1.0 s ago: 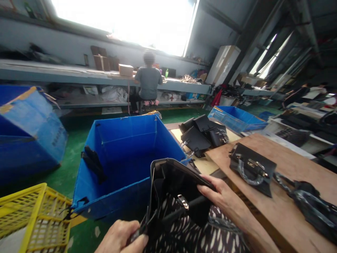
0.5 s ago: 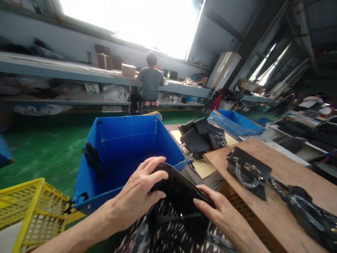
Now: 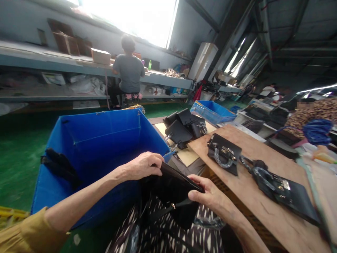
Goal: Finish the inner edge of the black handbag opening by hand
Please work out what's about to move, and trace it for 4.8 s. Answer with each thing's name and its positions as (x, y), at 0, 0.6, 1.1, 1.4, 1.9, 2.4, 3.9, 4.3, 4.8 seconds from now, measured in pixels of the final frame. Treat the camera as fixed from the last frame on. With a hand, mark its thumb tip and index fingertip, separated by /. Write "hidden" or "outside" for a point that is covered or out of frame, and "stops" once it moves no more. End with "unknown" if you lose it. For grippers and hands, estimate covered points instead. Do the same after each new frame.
black handbag with gold clasp: (170, 197) (171, 210) (171, 208) (172, 208) (169, 207) (168, 207) (167, 220) (165, 224) (167, 226)
left hand: (162, 175)/(155, 175) (169, 180)/(166, 183) (169, 180)/(164, 182) (168, 179)/(164, 182) (165, 177)/(162, 180) (166, 178)/(164, 181) (160, 200)/(160, 180) (137, 190)/(156, 176) (150, 191)/(156, 193)
right hand: (189, 192)/(182, 184) (197, 196)/(191, 187) (196, 188)/(194, 189) (196, 185)/(195, 192) (193, 184)/(192, 190) (193, 186)/(188, 185) (178, 189)/(179, 197) (179, 189)/(180, 195) (180, 188)/(181, 195)

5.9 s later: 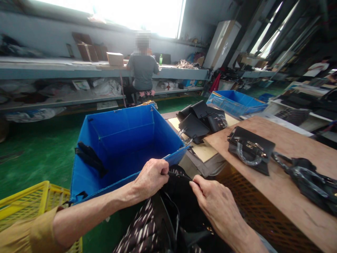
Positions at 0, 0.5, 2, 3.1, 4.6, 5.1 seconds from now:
black handbag with gold clasp: (182, 213) (187, 218) (207, 217) (185, 227) (172, 230) (174, 227)
left hand: (163, 177)/(162, 178) (170, 179)/(177, 170) (196, 221)/(182, 172) (169, 210)/(172, 192) (168, 191)/(167, 195) (164, 190)/(164, 198)
right hand: (195, 182)/(197, 191) (191, 186)/(187, 184) (225, 183)/(230, 191) (214, 202)/(211, 200) (171, 194)/(174, 202) (175, 194)/(175, 198)

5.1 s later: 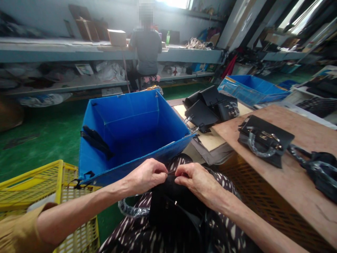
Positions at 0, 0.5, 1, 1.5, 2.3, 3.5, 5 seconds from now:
black handbag with gold clasp: (176, 212) (174, 211) (176, 209) (178, 209) (179, 220) (191, 223) (183, 223)
left hand: (167, 177)/(168, 183) (165, 180)/(163, 189) (164, 178)/(164, 186) (164, 179)/(166, 187) (157, 189)/(159, 197) (173, 188)/(162, 195) (176, 195)/(176, 188)
right hand: (179, 181)/(178, 184) (182, 178)/(182, 181) (184, 176)/(184, 179) (185, 175)/(178, 175) (181, 180)/(183, 188) (230, 196)/(214, 190) (189, 175)/(190, 181)

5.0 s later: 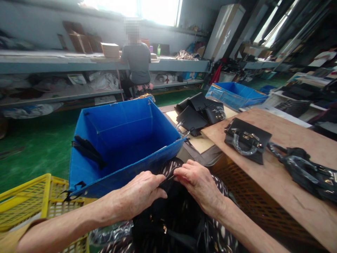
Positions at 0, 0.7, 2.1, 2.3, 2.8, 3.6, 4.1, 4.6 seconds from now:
black handbag with gold clasp: (171, 219) (171, 218) (171, 213) (171, 212) (169, 212) (170, 217) (171, 217) (172, 215)
left hand: (165, 194)/(165, 189) (164, 190)/(161, 192) (174, 182)/(172, 184) (177, 179)/(170, 186) (174, 170)/(170, 176) (176, 171)/(172, 178) (179, 179)/(172, 181) (179, 173)/(170, 181)
right hand: (176, 175)/(177, 181) (176, 174)/(178, 178) (186, 177)/(180, 162) (188, 175)/(183, 171) (183, 172)/(181, 175) (183, 172)/(184, 178) (192, 187)/(180, 163) (195, 177)/(189, 179)

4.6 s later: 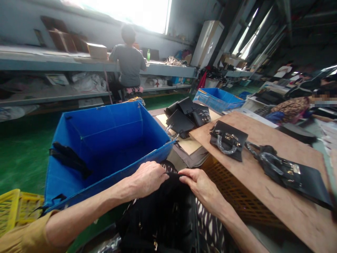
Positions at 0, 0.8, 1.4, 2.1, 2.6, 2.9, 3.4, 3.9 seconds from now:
black handbag with gold clasp: (161, 218) (162, 221) (166, 218) (170, 220) (167, 219) (168, 219) (165, 220) (165, 219)
left hand: (167, 175)/(159, 184) (168, 182)/(162, 184) (176, 176)/(169, 182) (177, 175)/(170, 181) (177, 176)/(171, 183) (177, 176)/(172, 185) (177, 176)/(171, 184) (170, 175)/(168, 184)
right hand: (182, 178)/(177, 181) (182, 182)/(173, 179) (184, 173)/(181, 184) (183, 171)/(189, 184) (187, 171)/(181, 177) (185, 178)/(178, 179) (182, 178)/(181, 186) (186, 183)/(177, 180)

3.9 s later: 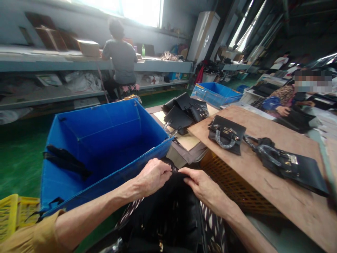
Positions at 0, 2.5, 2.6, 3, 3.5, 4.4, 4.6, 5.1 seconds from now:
black handbag with gold clasp: (164, 218) hidden hidden hidden (201, 206) (196, 215) (197, 219) (200, 227)

